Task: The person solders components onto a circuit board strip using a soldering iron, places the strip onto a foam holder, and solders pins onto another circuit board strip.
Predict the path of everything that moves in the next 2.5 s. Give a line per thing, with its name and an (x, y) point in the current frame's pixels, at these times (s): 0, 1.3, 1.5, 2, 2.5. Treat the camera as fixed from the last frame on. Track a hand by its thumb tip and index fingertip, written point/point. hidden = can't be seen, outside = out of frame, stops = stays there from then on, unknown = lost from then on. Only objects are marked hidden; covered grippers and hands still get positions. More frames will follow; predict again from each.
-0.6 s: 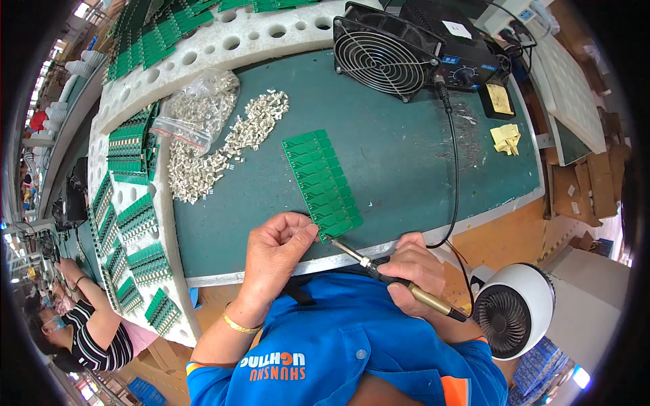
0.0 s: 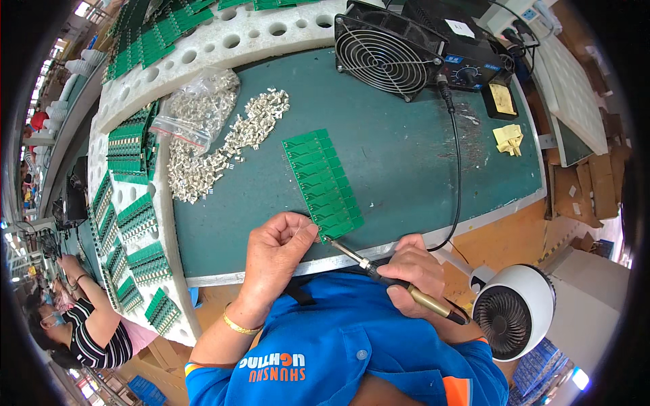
soldering iron: (398, 281) (403, 275) (404, 272) (406, 264) (386, 231)
thin solder wire: (303, 230) (296, 234) (294, 234) (291, 233) (278, 230)
left hand: (313, 228)/(314, 229) (308, 228)/(309, 229) (309, 231)/(308, 229) (308, 227)/(307, 227) (294, 223)/(295, 222)
right hand: (383, 290)/(381, 271) (391, 283)/(392, 269) (394, 281)/(394, 264) (402, 278)/(397, 256) (384, 274)/(371, 223)

